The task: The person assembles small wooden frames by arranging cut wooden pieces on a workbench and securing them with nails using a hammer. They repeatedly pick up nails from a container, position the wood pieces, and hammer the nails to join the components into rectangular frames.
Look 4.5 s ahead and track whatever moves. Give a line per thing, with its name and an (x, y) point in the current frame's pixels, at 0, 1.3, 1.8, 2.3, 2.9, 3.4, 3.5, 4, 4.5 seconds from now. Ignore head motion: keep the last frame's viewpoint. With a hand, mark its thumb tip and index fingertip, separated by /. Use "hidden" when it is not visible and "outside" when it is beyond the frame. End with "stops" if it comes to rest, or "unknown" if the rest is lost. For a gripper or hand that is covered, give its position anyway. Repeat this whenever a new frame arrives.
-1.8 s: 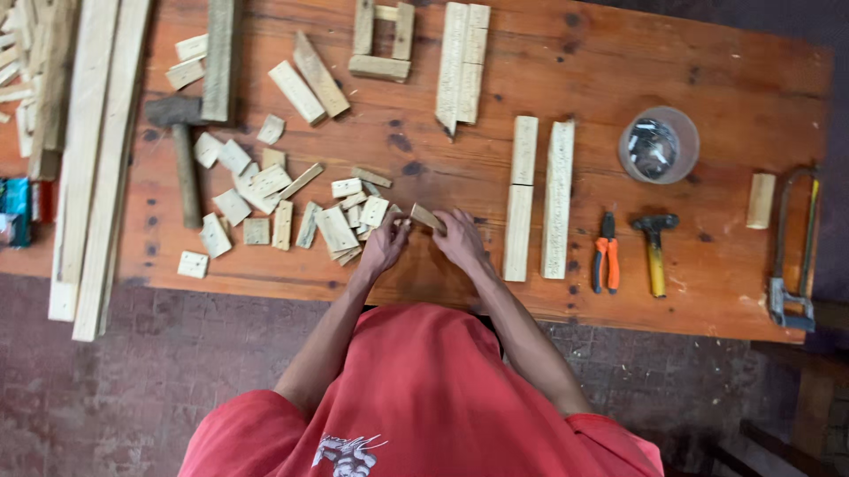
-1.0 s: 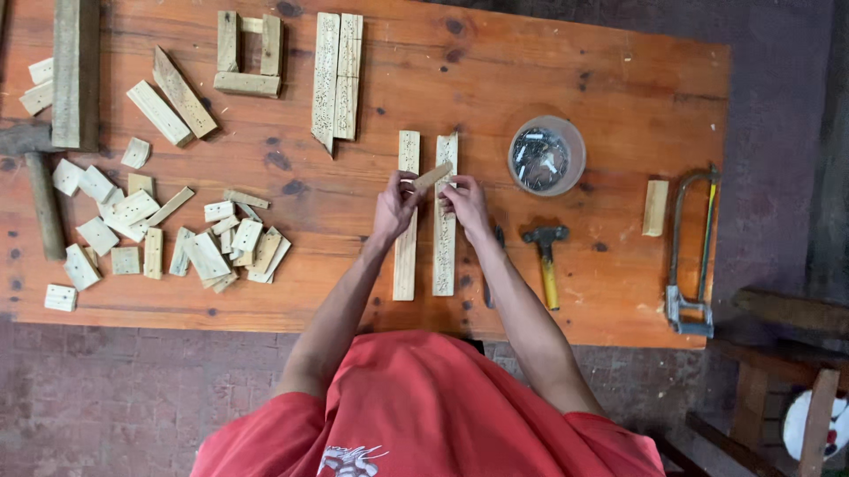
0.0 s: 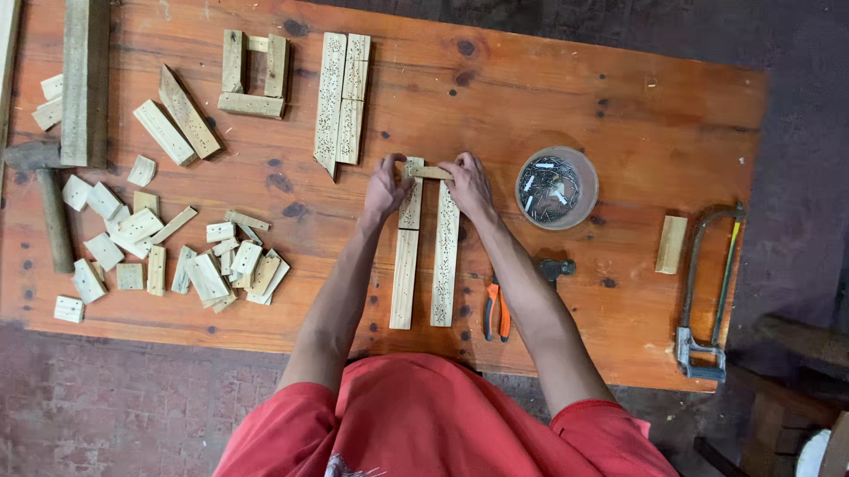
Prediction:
left hand: (413, 183)/(404, 162) (412, 178)/(411, 159) (444, 242)/(444, 241) (441, 285)/(440, 287) (474, 267)/(471, 270) (427, 236)/(418, 228) (421, 233)/(401, 219) (428, 224)/(397, 208) (426, 224)/(400, 209)
right hand: (446, 182)/(439, 166) (451, 183)/(453, 161) (448, 247)/(455, 234) (454, 283)/(458, 275) (507, 245)/(515, 243) (507, 235)/(508, 235) (494, 233)/(496, 232) (454, 230)/(456, 228) (450, 233)/(452, 230)

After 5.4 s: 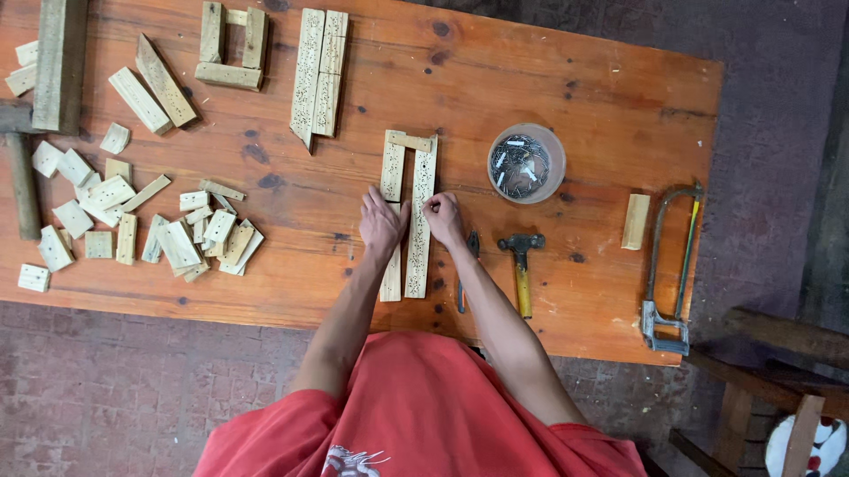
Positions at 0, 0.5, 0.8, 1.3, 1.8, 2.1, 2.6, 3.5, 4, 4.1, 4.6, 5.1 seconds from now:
short speckled wooden slat: (393, 166) (392, 167) (392, 167) (392, 167) (392, 167) (392, 168) (393, 168) (396, 180) (397, 189) (396, 192) (392, 163) (392, 161)
left hand: (411, 202)/(371, 188) (407, 230)/(373, 204) (405, 230)/(370, 200) (395, 197)/(371, 180) (387, 188)/(382, 161) (388, 189)/(383, 167) (389, 191)/(385, 168) (415, 146)/(417, 135) (414, 150)/(417, 142) (412, 148)/(417, 142) (420, 145)/(421, 140) (424, 146)/(422, 144)
right hand: (424, 208)/(427, 207) (430, 216)/(433, 214) (429, 221)/(432, 219) (414, 221)/(412, 202) (400, 209)/(402, 184) (399, 208)/(402, 184) (399, 210)/(402, 186) (430, 140)/(429, 134) stops

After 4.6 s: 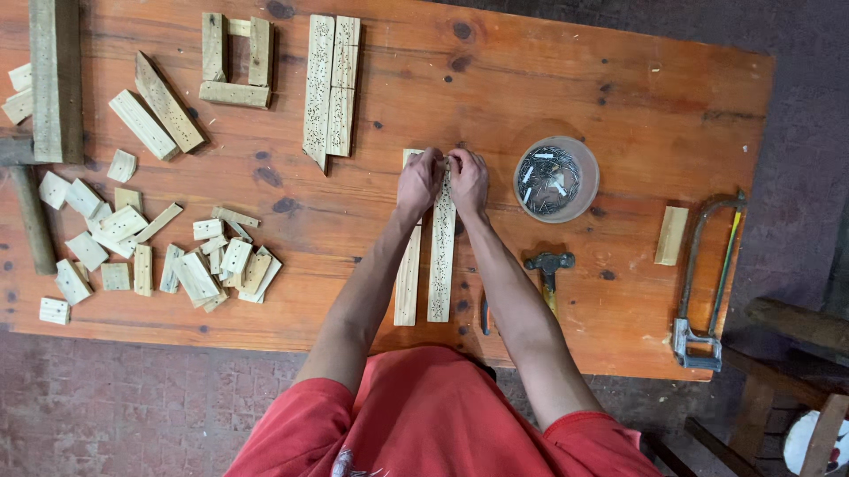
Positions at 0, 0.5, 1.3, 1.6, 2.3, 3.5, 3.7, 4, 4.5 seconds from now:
yellow-handled hammer: (549, 285) (549, 285) (550, 286) (549, 283) (475, 181) stops
left hand: (440, 165)/(442, 159) (445, 167)/(443, 164) (450, 167)/(447, 164) (451, 168)/(447, 163) (450, 168)/(445, 165) (428, 157)/(420, 144) (432, 162)/(408, 145) (434, 163)/(413, 151) (433, 163)/(415, 148)
right hand: (449, 157)/(449, 152) (448, 162)/(449, 157) (533, 286)/(560, 285) (541, 281)/(553, 278) (472, 166)/(473, 187) (468, 168)/(470, 187) (466, 169)/(470, 188) (464, 169)/(467, 180) (473, 171)/(468, 189)

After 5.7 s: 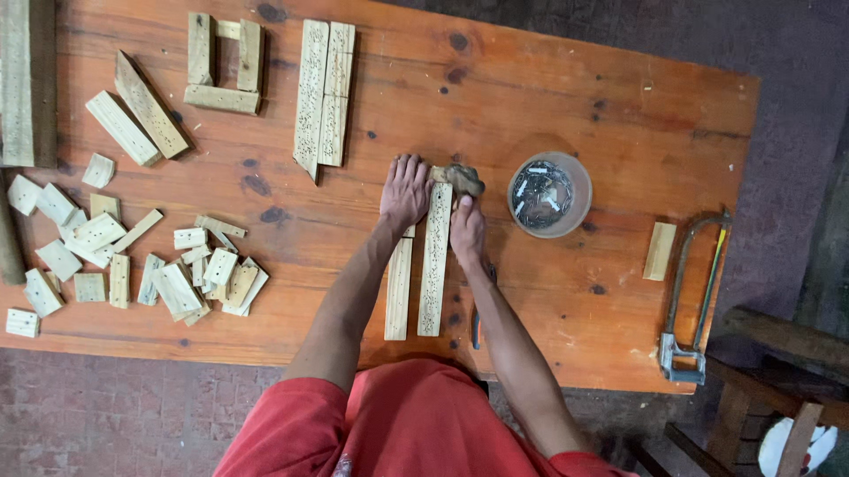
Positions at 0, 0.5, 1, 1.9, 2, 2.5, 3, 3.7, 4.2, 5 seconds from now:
yellow-handled hammer: (466, 201) (460, 195) (469, 193) (466, 197) (459, 196) (460, 195) (514, 261) (532, 291) (533, 292) (537, 282)
left hand: (433, 181)/(424, 166) (433, 178)/(425, 164) (434, 177)/(428, 162) (448, 202)/(422, 164) (449, 201)/(423, 164) (448, 198)/(424, 162) (450, 204)/(429, 159) (460, 254)/(431, 216) (459, 255)/(434, 216) (465, 248)/(443, 218)
right hand: (469, 197)/(455, 209) (460, 189)/(449, 199) (473, 186)/(462, 205) (470, 192)/(459, 205) (459, 186)/(454, 200) (459, 187)/(457, 195) (500, 256)/(512, 252) (516, 281)/(529, 276) (516, 282)/(531, 277) (555, 237)/(564, 236)

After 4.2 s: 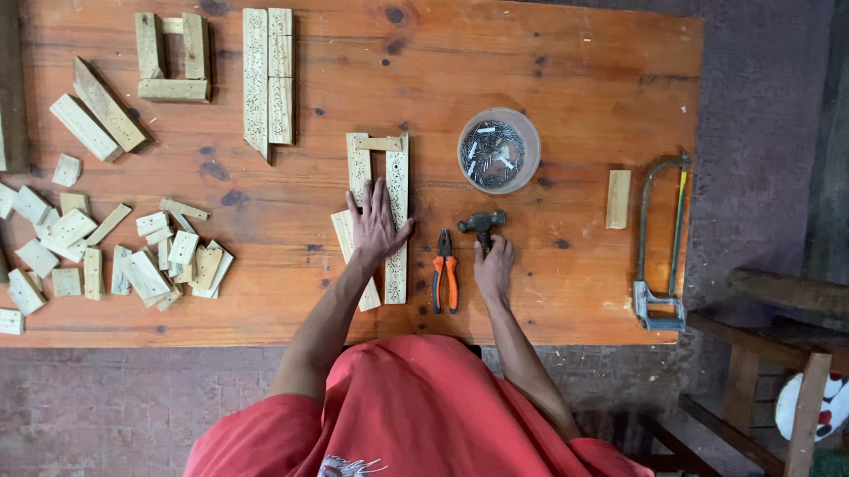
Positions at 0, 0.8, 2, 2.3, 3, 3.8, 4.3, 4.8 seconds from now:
small wooden crosspiece: (379, 143) (379, 143) (379, 143) (379, 143) (374, 141) hidden hidden (356, 141)
left hand: (413, 220)/(386, 185) (418, 212)/(395, 187) (377, 190)/(348, 165) (380, 193)/(352, 167) (377, 182)/(347, 162) (378, 187)/(353, 163) (376, 187)/(351, 163) (355, 149)/(347, 136)
right hand: (476, 244)/(491, 238) (505, 193)/(514, 190) (492, 161)/(499, 162) (476, 149)/(480, 150) (361, 137)/(368, 135) stops

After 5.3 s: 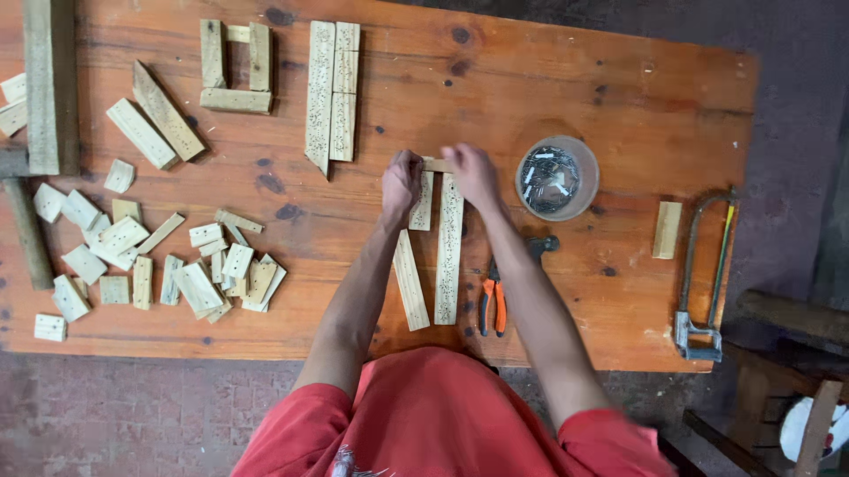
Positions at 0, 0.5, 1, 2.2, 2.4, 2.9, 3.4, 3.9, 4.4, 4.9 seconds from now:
yellow-handled hammer: (539, 257) (539, 273) (529, 258) (440, 177) (441, 177) (442, 180) (442, 180) (442, 177) (438, 178) (444, 185)
right hand: (442, 154)/(450, 160) (518, 277)/(544, 270) (521, 260)/(528, 260) (436, 168)/(444, 192) (437, 169)/(446, 192) (438, 170)/(445, 193) (438, 174)/(444, 198) (439, 171)/(443, 193) (433, 170)/(442, 188) (443, 178)/(446, 199)

